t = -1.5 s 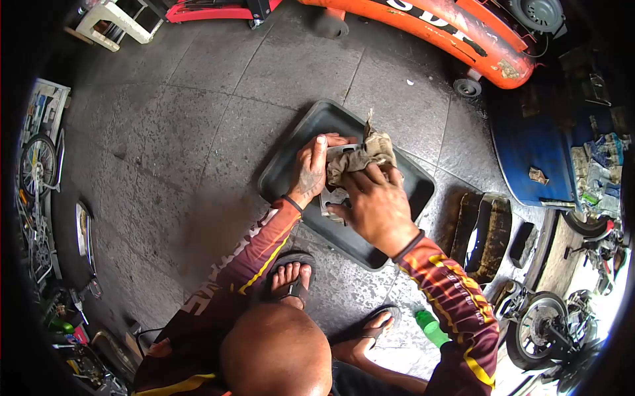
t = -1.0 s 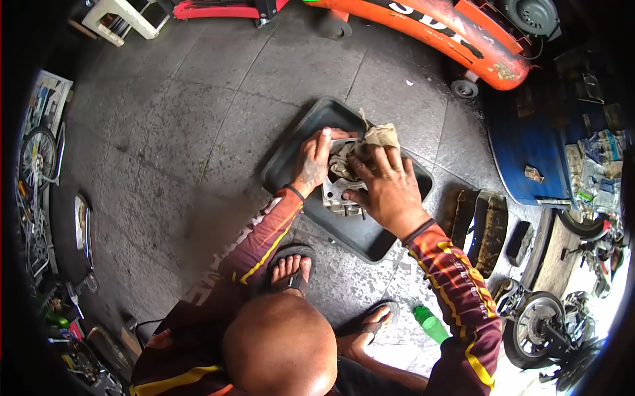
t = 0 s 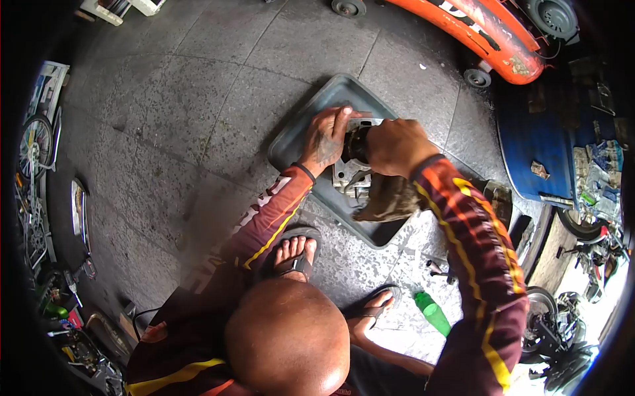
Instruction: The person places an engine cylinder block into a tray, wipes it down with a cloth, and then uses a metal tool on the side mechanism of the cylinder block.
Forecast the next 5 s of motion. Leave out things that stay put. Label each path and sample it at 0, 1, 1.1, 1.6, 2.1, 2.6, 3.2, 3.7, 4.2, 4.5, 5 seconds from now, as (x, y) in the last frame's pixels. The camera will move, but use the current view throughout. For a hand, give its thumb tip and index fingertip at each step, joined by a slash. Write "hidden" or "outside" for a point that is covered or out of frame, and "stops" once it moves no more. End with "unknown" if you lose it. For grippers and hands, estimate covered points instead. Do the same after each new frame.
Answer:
silver engine cylinder block: (353, 163) (355, 160) (354, 161) (358, 157) (361, 148) (368, 138) (374, 136) (368, 156) (374, 146) stops
dirty beige rag: (387, 196) (397, 198) (394, 198) (393, 213) (367, 210) (344, 179) (352, 152) (461, 201) (347, 192) (326, 170) (435, 191)
left hand: (347, 108)/(358, 116) (348, 105)/(357, 117) (347, 105)/(358, 117) (348, 107)/(354, 118) (345, 104)/(354, 118) (345, 106)/(356, 122) (344, 105)/(352, 118) (334, 110)/(348, 112) (337, 217)/(348, 199) (256, 114)/(295, 136) (314, 183)/(317, 135)
right hand: (375, 158)/(380, 156) (354, 186)/(367, 163) (356, 186)/(367, 163) (354, 169)/(376, 161) (328, 180)/(354, 162) (376, 134)/(378, 136) (342, 182)/(369, 148) (493, 224)/(488, 205) (313, 254)/(318, 207) (314, 222)/(333, 161) (415, 206)/(412, 179)

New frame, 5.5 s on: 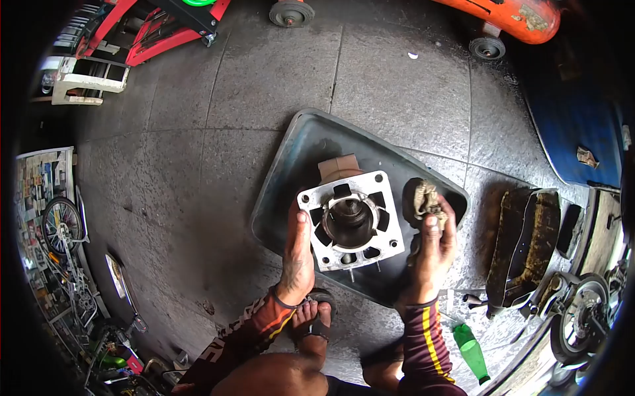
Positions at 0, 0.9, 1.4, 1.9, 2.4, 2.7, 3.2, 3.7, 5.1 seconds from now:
silver engine cylinder block: (350, 220) (354, 243) (346, 237) (343, 232) (351, 232) (357, 230) (343, 284) (359, 252) (364, 241)
dirty beige rag: (427, 203) (367, 197) (392, 244) (351, 300) (382, 290) (393, 318) (274, 319) (333, 237) (150, 251)
left hand: (299, 214)/(308, 191) (334, 206)/(338, 188) (317, 196)/(324, 192) (311, 184)/(323, 182) (313, 202)/(328, 190) (309, 200)/(321, 185) (250, 307)/(262, 287) (330, 202)/(344, 193) (149, 256)/(151, 249)
right hand: (428, 214)/(432, 195) (374, 190)/(367, 179) (405, 240)/(401, 235) (362, 271)/(367, 263) (392, 273)/(395, 267) (404, 288)/(400, 285) (289, 347)/(285, 319) (395, 253)/(405, 212) (388, 258)/(402, 236)

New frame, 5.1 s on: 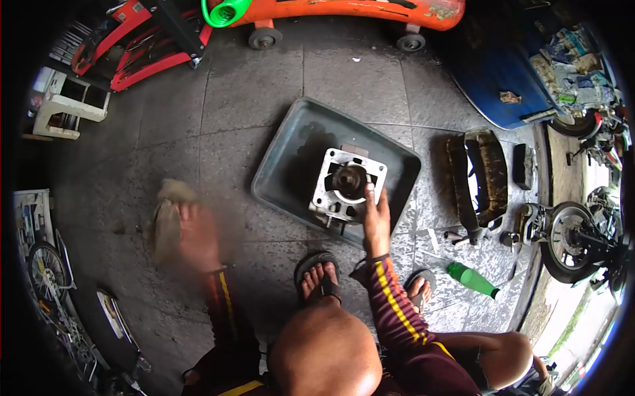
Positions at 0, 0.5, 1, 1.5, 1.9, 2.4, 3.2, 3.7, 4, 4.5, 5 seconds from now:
silver engine cylinder block: (348, 186) (351, 186) (332, 159) (301, 122) stops
dirty beige rag: (173, 220) (255, 264) (307, 248) (295, 266) (291, 274) (302, 226) (350, 202) (290, 228) (305, 224) (301, 251) (298, 229)
left hand: (170, 227)/(176, 216) (250, 250)/(245, 236) (311, 240)/(306, 227) (282, 265)/(280, 241) (264, 249)/(274, 208) (266, 261)/(244, 235) (305, 204)/(299, 186) (272, 215)/(264, 205) (281, 202)/(280, 203) (287, 219)/(289, 220) (292, 199)/(289, 196)
right hand: (370, 184)/(375, 179) (371, 192)/(375, 188) (352, 169)/(363, 164) (317, 129)/(346, 135) (279, 283)/(287, 223) (310, 245)/(315, 216) (348, 207)/(350, 191) (314, 224)/(311, 213) (324, 209)/(326, 205) (391, 267)/(391, 261) (432, 248)/(431, 244)

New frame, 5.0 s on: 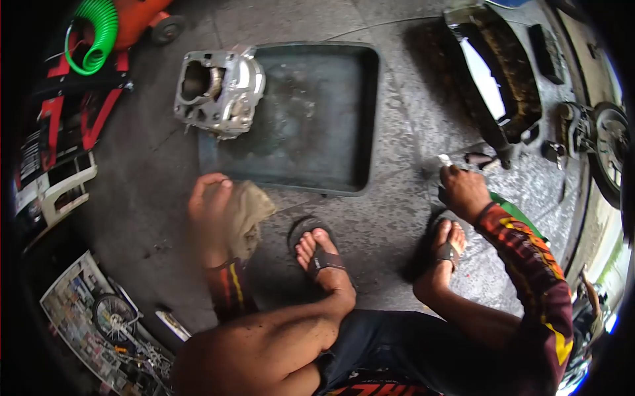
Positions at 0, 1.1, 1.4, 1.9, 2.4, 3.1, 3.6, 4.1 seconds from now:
dirty beige rag: (246, 213) (249, 170) (249, 171) (248, 169) (248, 173) (250, 169) (245, 174) (244, 179)
thin metal tool: (442, 181) (263, 124) (270, 123) (264, 117) (269, 119) (266, 113) (269, 113) (268, 107)
left hand: (226, 182)/(224, 180) (218, 134)/(234, 141) (216, 131)/(230, 139) (217, 129)/(231, 139) (219, 131)/(231, 140) (222, 127)/(235, 131) (219, 129)/(227, 127) (217, 133)/(227, 130)
right hand: (449, 183)/(448, 177) (258, 127)/(251, 115) (261, 122)/(252, 114) (257, 112)/(250, 112) (265, 110)/(254, 114) (258, 108)/(251, 113) (261, 108)/(255, 109) (257, 104)/(253, 109)

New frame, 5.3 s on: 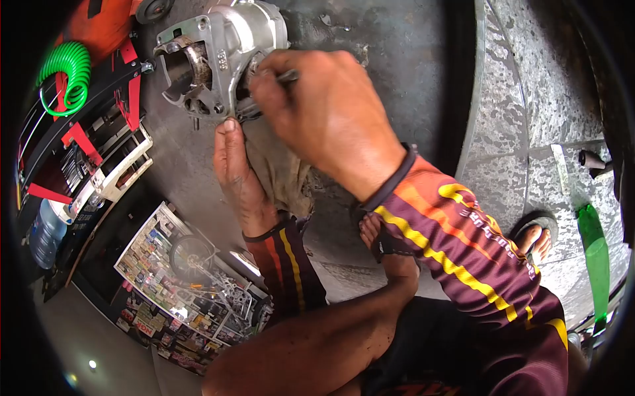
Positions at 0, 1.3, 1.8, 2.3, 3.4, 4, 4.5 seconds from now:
dirty beige rag: (281, 170) (280, 172) (265, 167) (279, 171) (286, 166) (286, 168) (296, 179)
thin metal tool: (278, 79) (282, 95) (283, 97) (273, 91) (283, 90) (285, 93) (289, 99)
left hand: (221, 125)/(239, 117) (230, 123)/(249, 110) (217, 124)/(228, 111) (227, 122)/(236, 119) (233, 125)/(239, 121) (236, 126)/(242, 124) (244, 126)/(251, 121)
right hand: (262, 82)/(265, 80) (272, 85)/(266, 88) (272, 85)/(262, 89) (256, 85)/(253, 84) (270, 85)/(266, 89) (270, 84)/(266, 85) (278, 92)/(274, 93)

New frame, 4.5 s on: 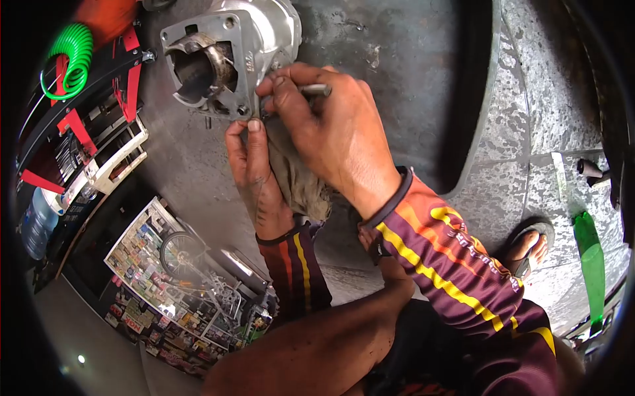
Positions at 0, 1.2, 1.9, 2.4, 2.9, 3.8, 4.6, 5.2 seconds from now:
silver engine cylinder block: (230, 57) (226, 47) (226, 47) (226, 47) (231, 54) (252, 53) (261, 73) (256, 90)
dirty beige rag: (298, 176) (354, 196) (439, 279) (441, 248) (441, 248) (441, 248) hidden hidden
thin metal tool: (301, 92) (546, 166) (623, 170) (546, 156) (533, 174) (492, 189) (342, 111) hidden
left hand: (249, 118)/(256, 114) (270, 168)/(310, 164) (465, 276)/(459, 265) (212, 210)/(139, 170) (201, 89)/(199, 93) (247, 99)/(190, 26) (228, 29)/(178, 9) (227, 31)/(191, 18)
right hand: (290, 83)/(285, 85) (590, 203)/(564, 142) unknown

